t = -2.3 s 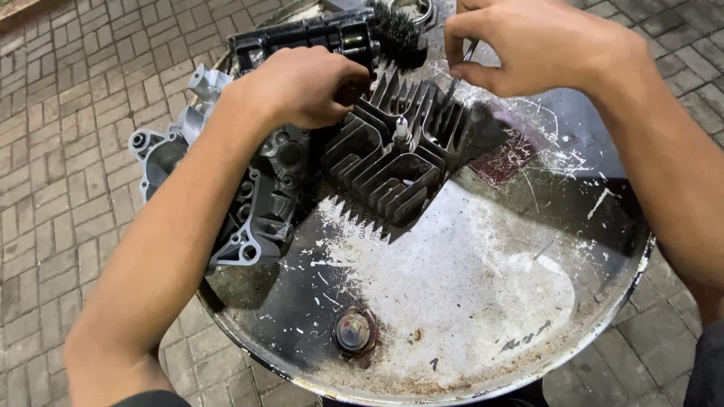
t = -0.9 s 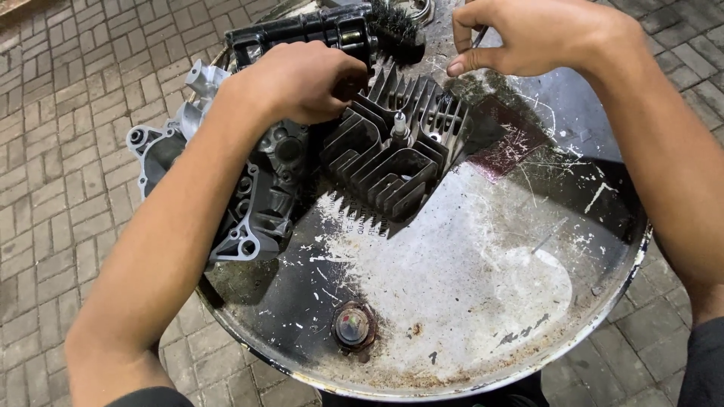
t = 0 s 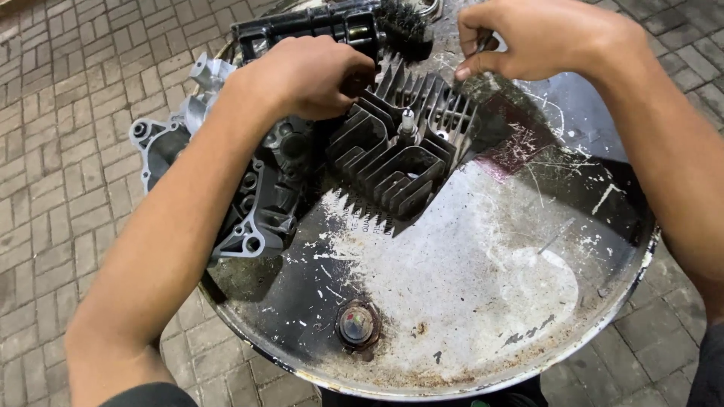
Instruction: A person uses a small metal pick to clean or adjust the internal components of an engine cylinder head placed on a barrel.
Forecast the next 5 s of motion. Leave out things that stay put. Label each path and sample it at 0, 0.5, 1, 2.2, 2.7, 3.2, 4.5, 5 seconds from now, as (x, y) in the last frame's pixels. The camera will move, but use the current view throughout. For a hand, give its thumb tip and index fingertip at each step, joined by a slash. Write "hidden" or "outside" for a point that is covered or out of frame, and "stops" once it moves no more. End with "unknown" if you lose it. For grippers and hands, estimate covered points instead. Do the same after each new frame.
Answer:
thin metal pick: (472, 59) (473, 57) (472, 60) (470, 58) (471, 56) (469, 57) (466, 65) (463, 71)
right hand: (460, 79)/(478, 58) (459, 82)/(478, 57) (458, 85)/(475, 60) (461, 72)/(476, 48) (461, 71)/(478, 46) (461, 70)/(478, 45) (453, 88)/(473, 59) (447, 96)/(468, 70)

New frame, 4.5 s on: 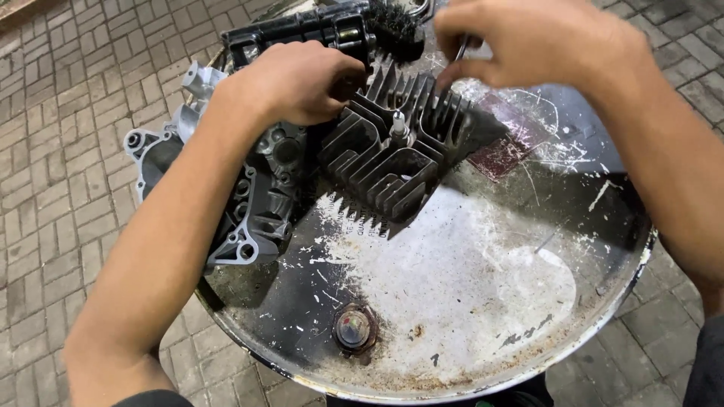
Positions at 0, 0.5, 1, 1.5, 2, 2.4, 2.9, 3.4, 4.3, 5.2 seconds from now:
left hand: (337, 104)/(362, 68) (338, 104)/(362, 73) (338, 104)/(362, 70) (336, 103)/(357, 80) (336, 102)/(356, 85) (338, 104)/(362, 71) (337, 103)/(361, 71) (337, 103)/(359, 80) (336, 104)/(350, 89) (337, 102)/(359, 77)
right hand: (444, 87)/(463, 57) (438, 96)/(458, 68) (435, 98)/(458, 72) (433, 98)/(461, 68) (435, 95)/(463, 66) (435, 94)/(461, 67) (436, 96)/(461, 69) (434, 99)/(459, 73) (440, 94)/(458, 69) (444, 106)/(453, 87)

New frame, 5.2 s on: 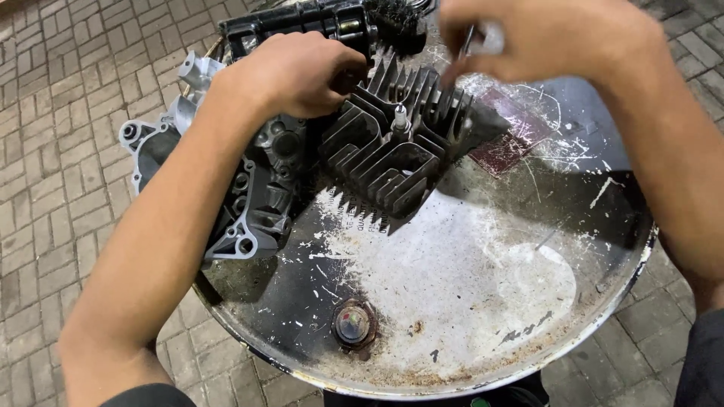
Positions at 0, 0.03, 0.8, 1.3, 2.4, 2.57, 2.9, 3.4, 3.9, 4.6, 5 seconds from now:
thin metal pick: (463, 52) (459, 63) (459, 52) hidden (477, 51) (484, 50) (495, 56) (498, 65) (492, 58) (468, 62) (456, 96)
left hand: (337, 95)/(359, 70) (337, 94)/(359, 70) (336, 98)/(361, 63) (335, 98)/(362, 63) (332, 97)/(361, 80) (353, 78)/(352, 84) (410, 64)/(355, 75) (408, 142)/(407, 64) (407, 140)/(373, 76) (405, 138)/(402, 65) (405, 135)/(398, 62)
right hand: (446, 100)/(455, 80) (446, 100)/(455, 80) (445, 77)/(462, 53) (442, 93)/(458, 65) (463, 67)/(481, 46) (472, 77)/(487, 52) (475, 87)/(497, 64) (485, 93)/(512, 78) (483, 77)/(489, 67) (439, 70)/(423, 62) (422, 46)/(427, 46)

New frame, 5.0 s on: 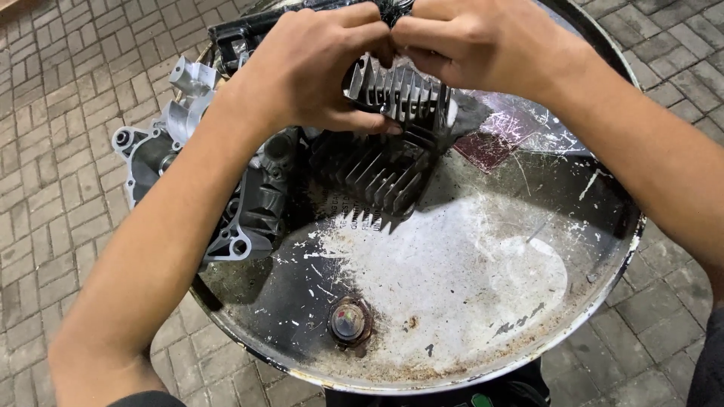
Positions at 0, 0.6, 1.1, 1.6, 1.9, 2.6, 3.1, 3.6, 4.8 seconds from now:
thin metal pick: (442, 93) (444, 59) (445, 28) (451, 44) (447, 47) (439, 52) (439, 34) (444, 27) (436, 45)
left hand: (394, 133)/(384, 61) (407, 115)/(443, 76) (420, 106)/(444, 84) (402, 115)/(413, 33) (402, 120)/(411, 46) (396, 113)/(396, 64) stops
right hand: (407, 44)/(412, 45) outside (425, 51)/(427, 49) (447, 67)/(442, 75) (446, 80)/(440, 87) (434, 63)/(433, 71) (440, 60)/(427, 65) (440, 64)/(433, 69) (438, 74)/(430, 80)

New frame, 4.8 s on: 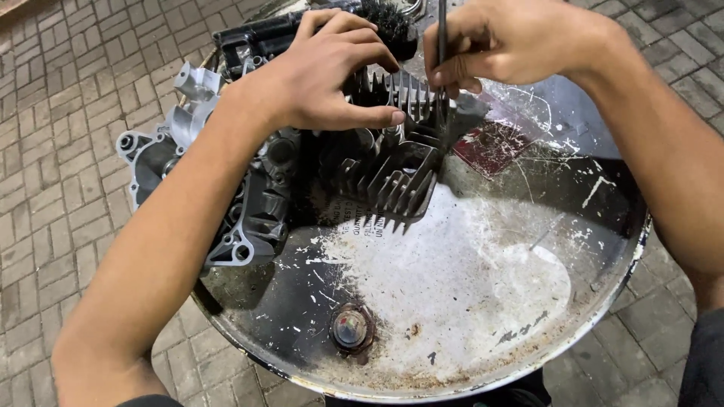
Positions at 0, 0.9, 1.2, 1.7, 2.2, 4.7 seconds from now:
right hand: (443, 82)/(435, 88) (425, 68)/(465, 70) (424, 69)/(472, 64) (443, 78)/(442, 88) (443, 81)/(437, 90) (448, 75)/(436, 93)

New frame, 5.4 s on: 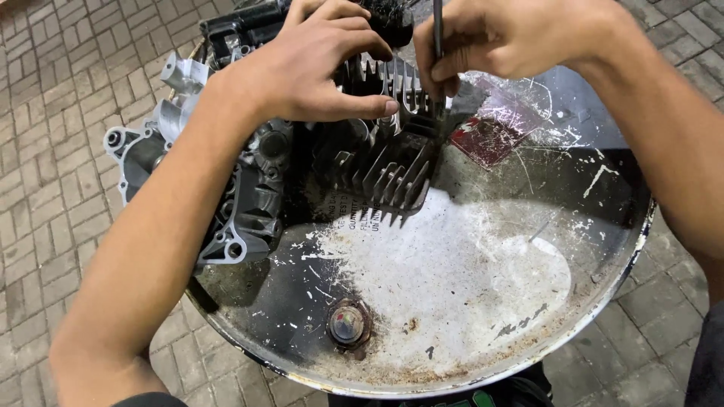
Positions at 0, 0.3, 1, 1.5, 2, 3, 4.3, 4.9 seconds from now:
dark finned cylinder head: (377, 131) (378, 129) (377, 129) (375, 131) (373, 131) (374, 134) (369, 137) (372, 145)
left hand: (395, 112)/(388, 60) (397, 111)/(391, 57) (393, 108)/(389, 57) (389, 113)/(395, 59) (387, 112)/(394, 58) (387, 111)/(390, 56) (391, 119)/(387, 57) (387, 125)/(317, 91)
right hand: (433, 74)/(427, 89) (433, 70)/(426, 85) (444, 55)/(422, 73) (428, 71)/(424, 87) (433, 75)/(423, 94) (432, 29)/(433, 55) unknown

